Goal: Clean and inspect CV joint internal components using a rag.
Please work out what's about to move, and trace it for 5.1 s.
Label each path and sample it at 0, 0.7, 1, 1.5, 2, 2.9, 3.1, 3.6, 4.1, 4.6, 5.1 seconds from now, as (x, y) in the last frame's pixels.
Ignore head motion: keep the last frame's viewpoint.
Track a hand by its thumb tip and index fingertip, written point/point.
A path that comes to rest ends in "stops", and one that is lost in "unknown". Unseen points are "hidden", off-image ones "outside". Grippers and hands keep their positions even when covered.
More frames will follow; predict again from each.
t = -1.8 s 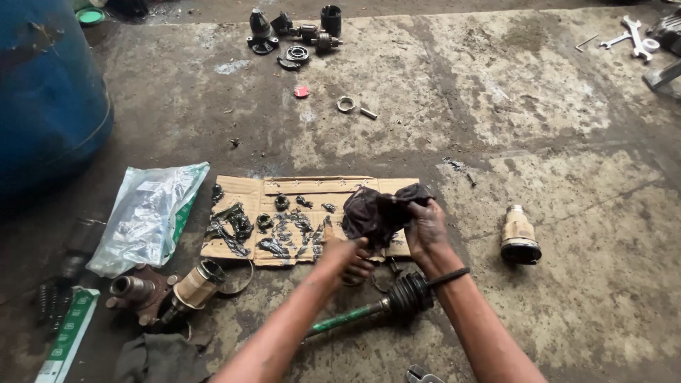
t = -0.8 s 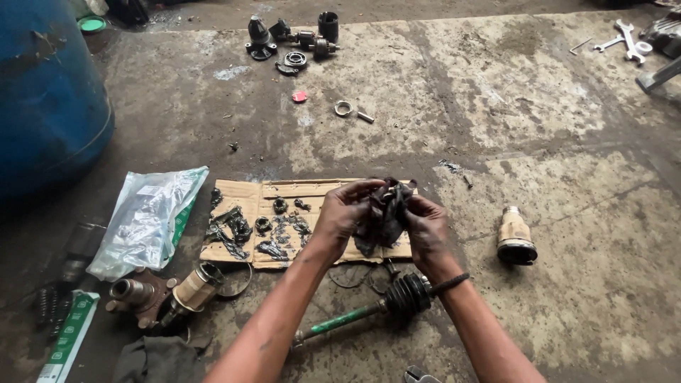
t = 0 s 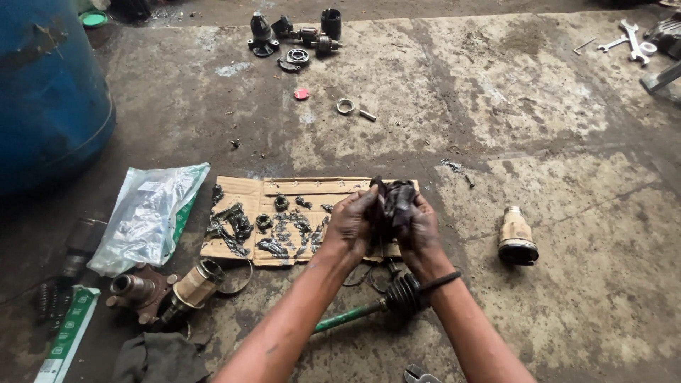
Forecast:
dark greasy rag: (392, 211) (394, 219) (393, 219) (391, 221) (386, 220) (387, 219) (389, 218) (389, 218) (384, 215) (393, 215) (383, 224)
left hand: (375, 189)/(377, 195) (385, 213)/(387, 208) (385, 206)/(386, 200) (367, 200)/(365, 206) (374, 210)/(376, 203) (376, 208)/(378, 204) (375, 204)/(375, 205) (376, 201)/(380, 198) (358, 194)/(367, 189) (383, 216)/(383, 194) (368, 205)/(358, 198)
right hand: (399, 199)/(398, 190) (406, 218)/(399, 207) (398, 223)/(388, 211) (408, 211)/(401, 207) (392, 215)/(385, 220) (393, 217)/(388, 209) (400, 213)/(394, 206) (395, 218)/(395, 216) (401, 209)/(394, 201) (392, 216)/(389, 205) (428, 219)/(431, 224)

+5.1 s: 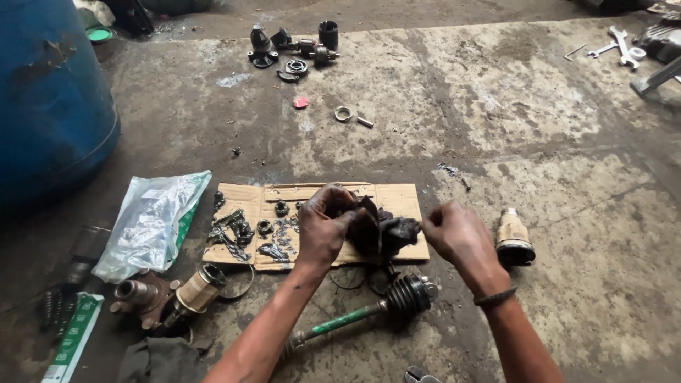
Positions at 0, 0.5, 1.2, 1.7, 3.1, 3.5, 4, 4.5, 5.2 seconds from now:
dark greasy rag: (379, 231) (378, 231) (382, 234) (381, 235) (376, 241) (369, 244) (377, 244) stops
left hand: (364, 212)/(354, 206) (377, 217)/(380, 205) (381, 220)/(379, 226) (377, 214)/(375, 209) (370, 214)/(370, 217) (365, 212)/(366, 215) (374, 215)/(375, 206) (374, 215)/(373, 218) (371, 226)/(370, 209)
right hand: (424, 225)/(427, 230) (373, 219)/(371, 203) (386, 223)/(387, 208) (390, 217)/(381, 209) (383, 220)/(382, 212) (382, 219)/(373, 212) (388, 218)/(380, 209) (389, 222)/(383, 213) (383, 222)/(383, 209)

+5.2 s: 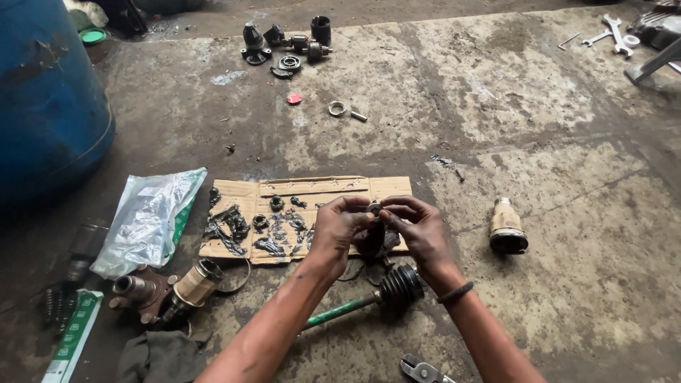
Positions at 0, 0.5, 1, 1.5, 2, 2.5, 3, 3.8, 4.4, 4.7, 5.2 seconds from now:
dark greasy rag: (376, 238) (369, 235) (376, 237) (380, 230) (378, 227) (375, 238) (347, 233) stops
olive-grey cloth: (162, 357) (162, 357) (162, 357) (162, 357) (162, 357) (162, 357) (162, 357) outside (108, 345) (73, 293) (70, 223)
small metal roller ring: (376, 211) (368, 207) (372, 208) (375, 208) (379, 209) (383, 216) (407, 213) (324, 270) (298, 271) (279, 242) (55, 118)
left hand: (370, 220)/(369, 204) (364, 217)/(356, 192) (381, 220)/(380, 212) (392, 227)/(380, 206) (373, 221)/(372, 212) (374, 219)/(373, 217) (324, 200)/(309, 180) (179, 376)/(164, 359) (29, 316)/(49, 298) (77, 291)/(111, 268) unknown
right hand: (382, 217)/(381, 204) (377, 212)/(368, 207) (377, 212)/(381, 205) (392, 203)/(388, 203) (419, 186)/(412, 185) (388, 225)/(387, 209) (405, 228)/(409, 199) (333, 257)/(323, 264) (314, 262)/(305, 266) (304, 236)/(287, 231) (50, 120)/(68, 129)

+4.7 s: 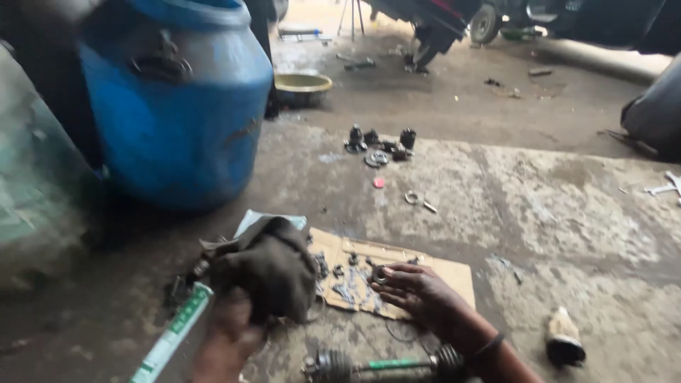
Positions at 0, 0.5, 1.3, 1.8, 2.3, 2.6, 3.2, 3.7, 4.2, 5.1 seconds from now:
olive-grey cloth: (266, 268) (288, 227) (328, 154) (392, 161) (401, 146) (397, 157) (402, 162) (383, 142) (361, 168) (318, 177)
small metal roller ring: (379, 274) (324, 175) (359, 157) hidden hidden hidden hidden hidden hidden (349, 161)
right hand: (399, 273)/(385, 269) (330, 176)/(321, 180) (355, 160)/(350, 156) (396, 168)/(392, 169) (424, 152)/(413, 148) (430, 130)/(414, 116) (419, 179)/(406, 173) (410, 157)/(399, 158) (381, 156)/(366, 162) (350, 142)/(342, 147)

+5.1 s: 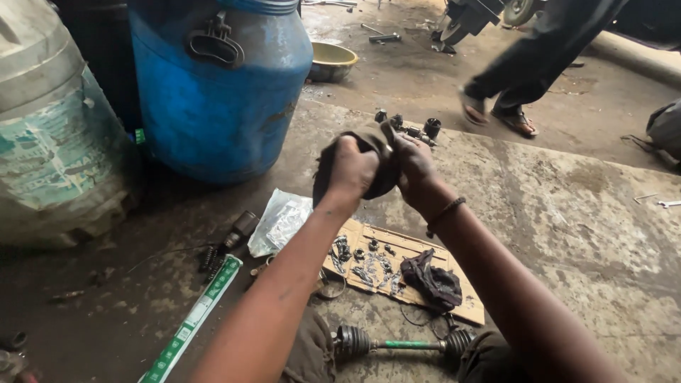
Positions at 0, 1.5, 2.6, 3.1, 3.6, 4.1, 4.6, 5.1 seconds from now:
olive-grey cloth: (360, 167) (370, 150) (332, 156) (381, 163) (377, 141) (395, 179) (399, 141) (417, 140)
small metal roller ring: (387, 150) hidden hidden hidden (403, 115) (413, 113) (418, 106) (425, 100)
left hand: (372, 155)/(374, 154) (356, 140)/(364, 130) (357, 138)/(351, 139) (379, 138)/(388, 139) (360, 123)/(370, 126) (390, 134)/(396, 123) (404, 124)/(411, 113) (399, 119)/(407, 120)
right hand: (391, 131)/(382, 135) (396, 133)/(383, 132) (381, 144)/(373, 137) (405, 127)/(390, 124) (416, 124)/(404, 115) (432, 110)/(409, 117) (421, 125)/(410, 114) (423, 117)/(415, 109)

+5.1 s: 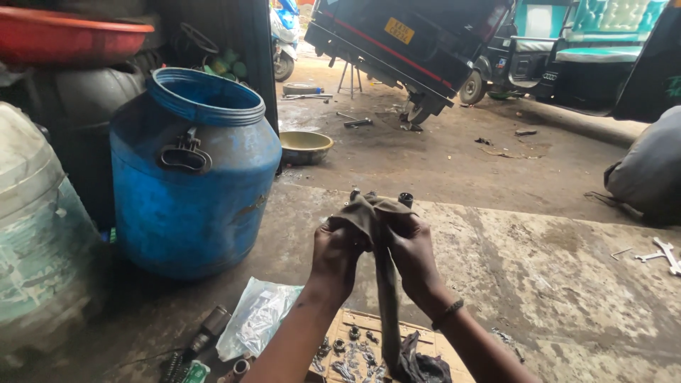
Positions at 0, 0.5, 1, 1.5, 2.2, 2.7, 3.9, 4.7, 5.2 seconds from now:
olive-grey cloth: (375, 239) (373, 252) (359, 252) (379, 263) (380, 237) (367, 241) (370, 250) (367, 252) (376, 268)
left hand: (354, 223)/(362, 224) (369, 229)/(378, 215) (355, 216)/(358, 206) (373, 248)/(378, 225) (350, 225)/(360, 231) (359, 230)/(371, 210) (367, 227)/(374, 217) (364, 218)/(368, 214) (373, 216)/(389, 217)
right hand: (377, 218)/(370, 210) (387, 217)/(381, 211) (369, 219)/(358, 217) (387, 216)/(378, 226) (411, 205)/(401, 208) (393, 214)/(386, 210) (393, 221)/(382, 212) (385, 231)/(376, 207) (393, 219)/(379, 205)

